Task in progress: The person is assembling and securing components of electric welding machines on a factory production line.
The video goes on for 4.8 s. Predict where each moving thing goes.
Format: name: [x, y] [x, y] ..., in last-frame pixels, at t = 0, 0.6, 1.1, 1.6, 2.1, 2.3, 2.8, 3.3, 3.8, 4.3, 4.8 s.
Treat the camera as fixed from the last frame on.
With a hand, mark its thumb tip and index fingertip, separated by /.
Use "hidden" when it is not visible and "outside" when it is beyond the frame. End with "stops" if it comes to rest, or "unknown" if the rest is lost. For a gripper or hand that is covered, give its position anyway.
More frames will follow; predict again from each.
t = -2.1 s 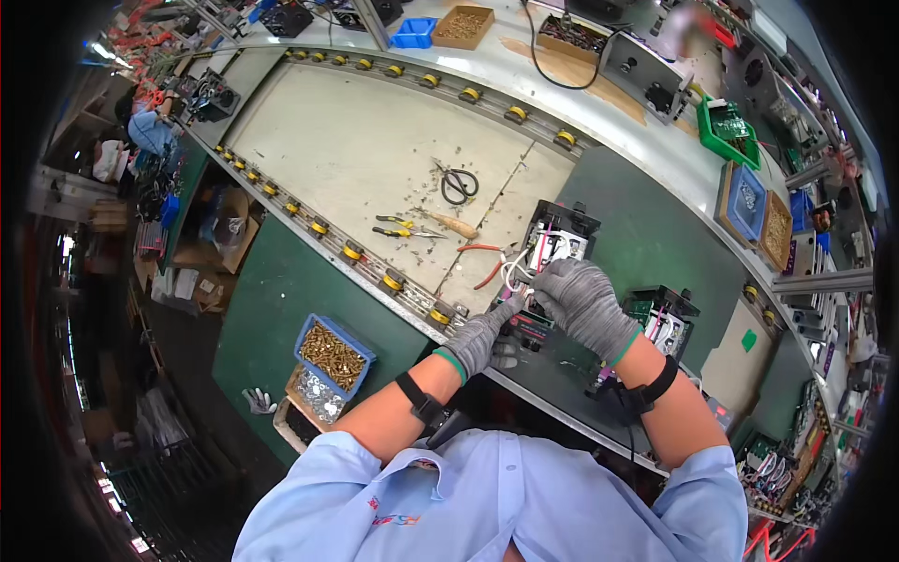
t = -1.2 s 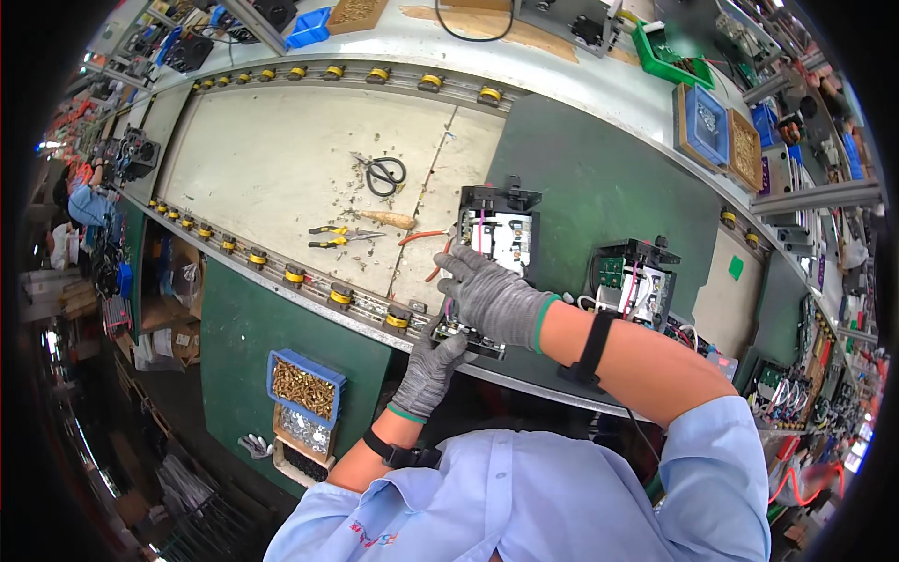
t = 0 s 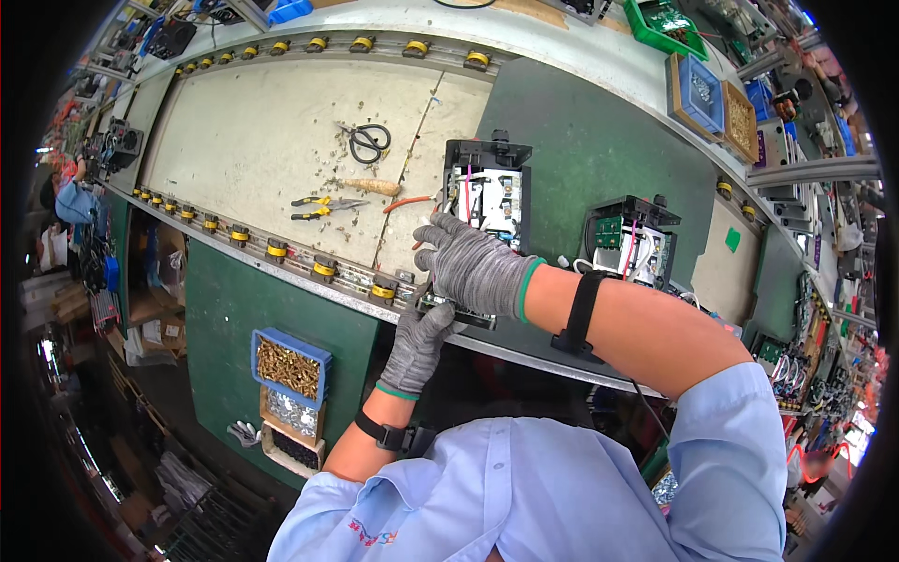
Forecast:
left hand: [448, 309]/[440, 278] [453, 301]/[442, 277] [455, 293]/[450, 280] [449, 286]/[450, 283] [438, 281]/[441, 285] [442, 284]/[444, 286] [440, 284]/[444, 287] [442, 283]/[447, 287] [441, 284]/[449, 288] [439, 284]/[449, 288] [459, 275]/[455, 285]
right hand: [452, 285]/[435, 269] [450, 287]/[437, 267] [456, 284]/[449, 269] [499, 345]/[501, 332] [495, 295]/[511, 295] [491, 285]/[504, 285] [494, 289]/[492, 300] [503, 298]/[504, 313] [496, 282]/[497, 301] [494, 283]/[494, 293] [502, 273]/[493, 275]

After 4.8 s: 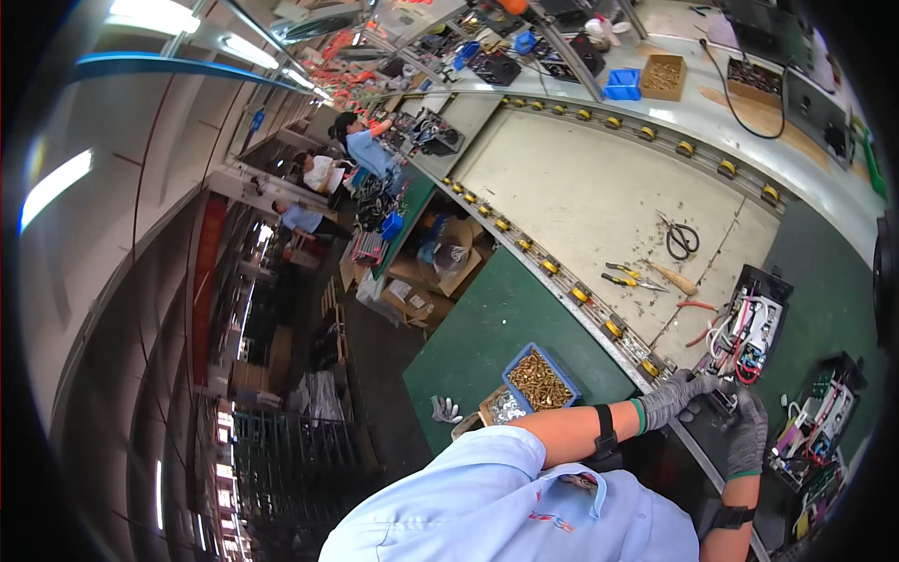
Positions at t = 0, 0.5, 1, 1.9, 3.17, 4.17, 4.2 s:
grey ZX7 welding machine: [740, 341] [742, 343] [740, 340] [742, 342] [754, 352] [724, 409] [721, 412]
left hand: [717, 377]/[706, 387] [705, 381]/[707, 393] [702, 381]/[703, 389] [701, 382]/[701, 389] [711, 409]/[723, 372] [678, 453]/[687, 421] [675, 454]/[683, 421]
right hand: [743, 390]/[735, 391] [739, 398]/[731, 403] [740, 395]/[730, 405] [734, 399]/[737, 398] [754, 394]/[758, 380] [698, 472]/[700, 450] [692, 478]/[697, 457]

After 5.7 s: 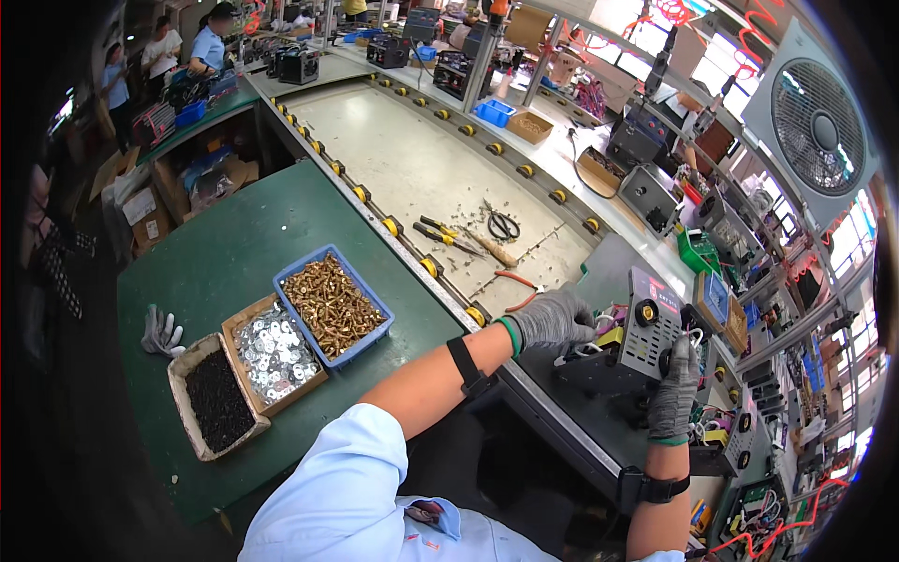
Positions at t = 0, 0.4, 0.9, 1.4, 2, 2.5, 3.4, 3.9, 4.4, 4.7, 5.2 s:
grey ZX7 welding machine: [628, 341] [627, 338] [625, 338] [627, 337] [636, 342] [629, 340] [619, 331] [617, 331] [616, 326] [613, 319] [600, 312]
left hand: [594, 335]/[584, 327] [608, 328]/[602, 316] [607, 321]/[595, 320] [602, 329]/[594, 312] [603, 324]/[605, 322] [588, 337]/[583, 326] [611, 297]/[609, 309] [602, 328]/[607, 321] [588, 373]/[592, 329] [589, 357]/[603, 312] [595, 323]/[583, 308]
right hand: [685, 339]/[673, 337] [683, 339]/[669, 336] [682, 335]/[669, 331] [684, 337]/[672, 332] [689, 348]/[675, 346] [687, 347]/[677, 338] [671, 334]/[660, 327] [670, 334]/[659, 325] [667, 334]/[657, 330] [661, 316]/[650, 313] [642, 306]/[633, 303]

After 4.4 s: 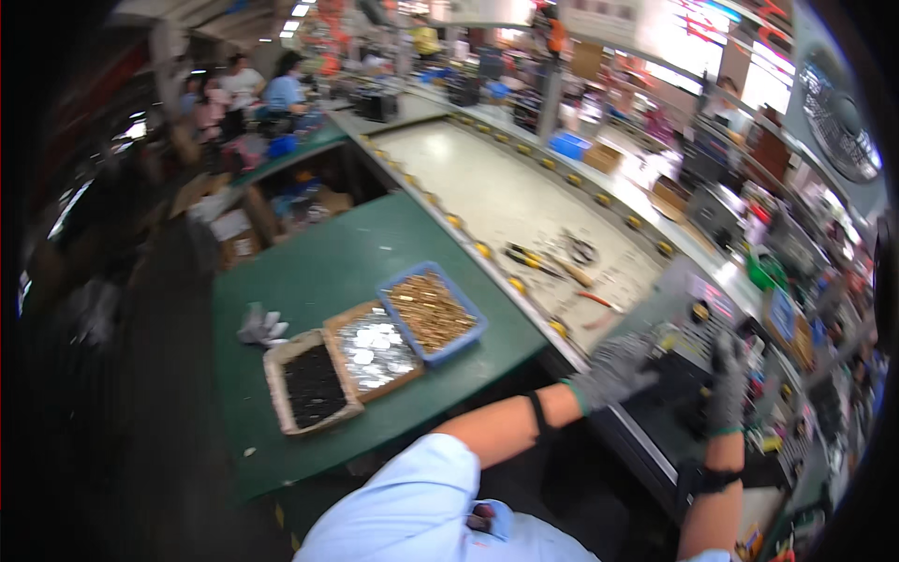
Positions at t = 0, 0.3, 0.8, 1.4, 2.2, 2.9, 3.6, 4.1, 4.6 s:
grey ZX7 welding machine: [680, 334] [677, 329] [666, 323] stops
grey ZX7 welding machine: hidden hidden hidden [742, 374] [742, 374] [727, 381] [735, 398] [753, 371] [741, 368]
left hand: [654, 379]/[658, 338] [655, 364]/[668, 322] [659, 330]/[650, 318] [653, 324]/[643, 324] [656, 420]/[654, 394] [685, 419]/[682, 402] [697, 415]/[690, 401] [733, 357]/[714, 353] [734, 402]/[727, 397]
right hand: [724, 339]/[717, 337] [720, 324]/[712, 323] [704, 316]/[697, 316] [703, 319]/[708, 300] [694, 448]/[713, 432] [698, 437]/[706, 425] [709, 441]/[695, 449] [768, 401]/[774, 397] [774, 384]/[772, 372]

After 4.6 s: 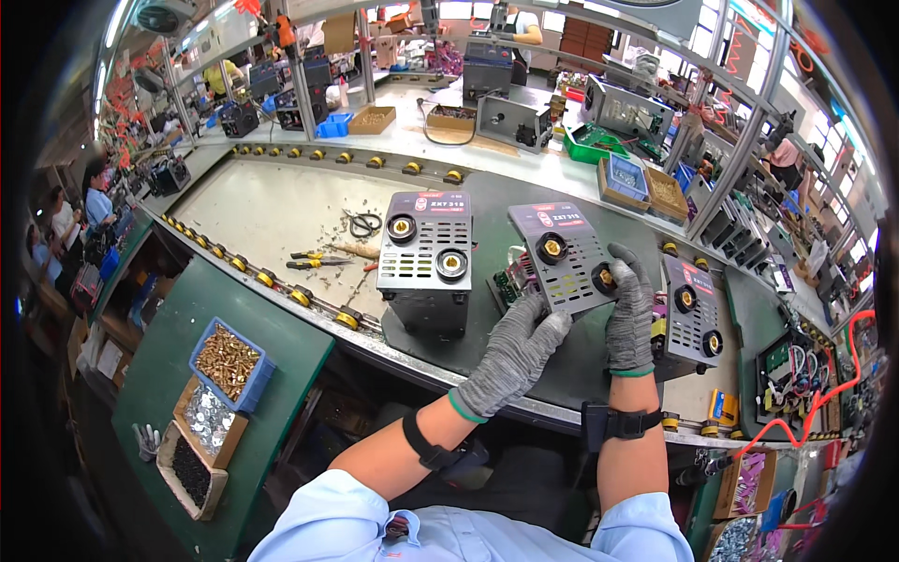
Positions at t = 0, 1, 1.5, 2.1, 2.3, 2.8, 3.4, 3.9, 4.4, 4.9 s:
grey ZX7 welding machine: [558, 267] [556, 284] [569, 297] [569, 288] [575, 286] [576, 287] [558, 293] [558, 312] [559, 292] [550, 288]
left hand: [562, 312]/[560, 305] [565, 340]/[552, 330] [534, 316]/[535, 288] [547, 311]/[544, 287] [547, 315]/[542, 287] [544, 316]/[536, 289] [512, 327]/[510, 309] [561, 369]/[527, 342] [538, 302]/[518, 305] [511, 288]/[508, 301]
right hand: [621, 263]/[616, 249] [632, 291]/[624, 270] [646, 283]/[625, 265] [646, 275]/[622, 256] [646, 266]/[627, 252] [646, 262]/[630, 247] [636, 272]/[621, 255] [630, 331]/[624, 294] [605, 299]/[612, 268] [584, 281]/[595, 250]

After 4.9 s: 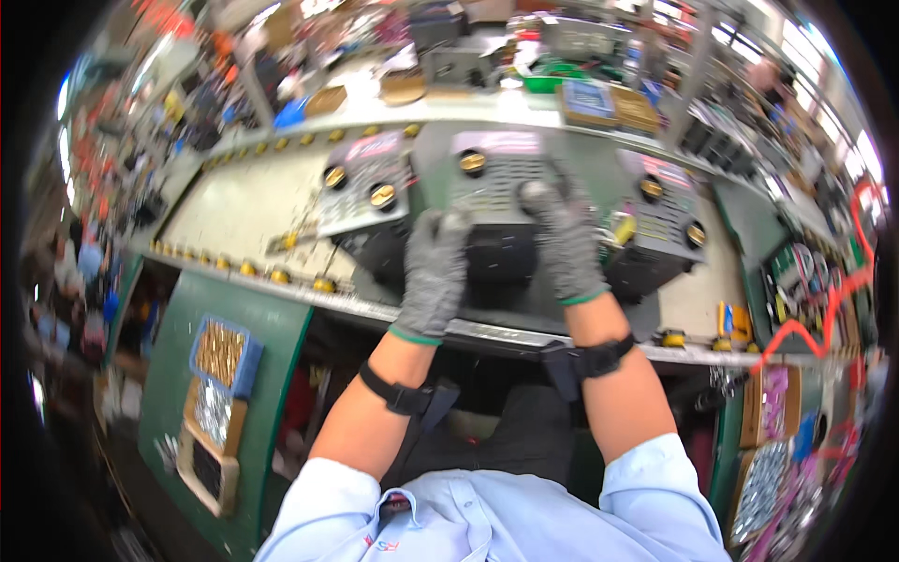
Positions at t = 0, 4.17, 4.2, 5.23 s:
pneumatic screwdriver with orange hose: [728, 382] [694, 401] [667, 409] [604, 434]
left hand: [456, 212]/[461, 228] [416, 306]/[441, 309] [435, 307]/[462, 308] [572, 278]/[575, 300]
right hand: [530, 187]/[542, 158] [690, 452]/[697, 404] [658, 457]/[664, 412] [614, 440]/[595, 436]

